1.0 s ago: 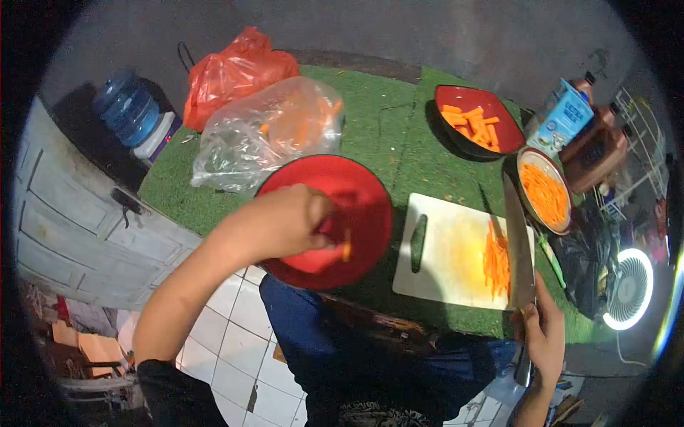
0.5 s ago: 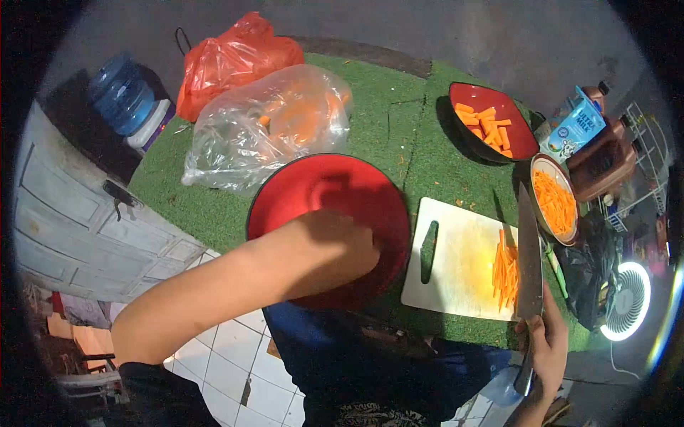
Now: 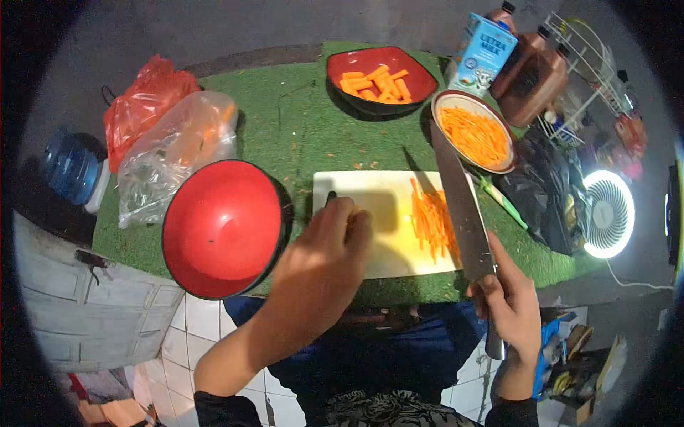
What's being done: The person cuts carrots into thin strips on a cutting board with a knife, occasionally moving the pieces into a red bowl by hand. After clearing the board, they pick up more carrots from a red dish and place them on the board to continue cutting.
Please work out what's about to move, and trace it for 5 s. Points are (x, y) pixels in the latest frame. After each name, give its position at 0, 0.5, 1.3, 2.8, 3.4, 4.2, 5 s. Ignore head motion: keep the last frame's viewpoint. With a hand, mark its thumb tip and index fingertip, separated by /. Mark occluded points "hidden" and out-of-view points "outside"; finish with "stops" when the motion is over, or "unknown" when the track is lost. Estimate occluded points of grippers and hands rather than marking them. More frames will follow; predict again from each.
large kitchen knife: (470, 230) (426, 239) (419, 238) (423, 214) (416, 226) (415, 235) (423, 228)
small carrot slice: (340, 239) (381, 233) (393, 236) (394, 233) (395, 236) (398, 236) hidden
left hand: (357, 247)/(366, 218) (378, 253)/(368, 227) (390, 255)/(380, 226) (386, 256)/(377, 228) (386, 254)/(379, 227) (375, 253)/(381, 229) (412, 241)/(438, 214)
right hand: (490, 283)/(487, 233) (448, 292)/(451, 240) (427, 289)/(421, 224) (419, 252)/(413, 195) (420, 267)/(408, 212) (430, 285)/(425, 221) (445, 293)/(441, 254)

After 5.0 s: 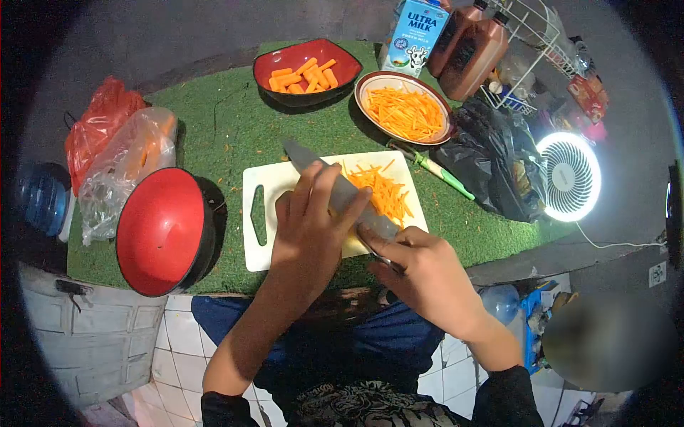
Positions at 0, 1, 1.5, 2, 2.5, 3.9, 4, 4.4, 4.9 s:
large kitchen knife: (363, 211) (444, 193) (464, 199) (457, 198) (473, 199) (484, 202) stops
white cutting board: (333, 210) (329, 208) (328, 221) (327, 226) (323, 246) (339, 125) (334, 129) (325, 186) (339, 236)
pile of thin carrot strips: (383, 192) (383, 192) (379, 204) (377, 209) (380, 233) hidden hidden hidden hidden
left hand: (339, 223)/(360, 192) (264, 219)/(250, 185) (254, 238)/(241, 215) (252, 245)/(236, 220) (243, 263)/(223, 236) (284, 109)/(263, 94) (269, 118)/(249, 104) (241, 192)/(226, 167) (259, 241)/(245, 211)
right hand: (379, 273)/(366, 232) (466, 241)/(464, 209) (476, 233)/(476, 210) (471, 233)/(470, 210) (476, 210)/(478, 189) (399, 79)/(395, 77) (398, 81)/(394, 80) (400, 95)/(402, 76) (405, 95)/(394, 82)

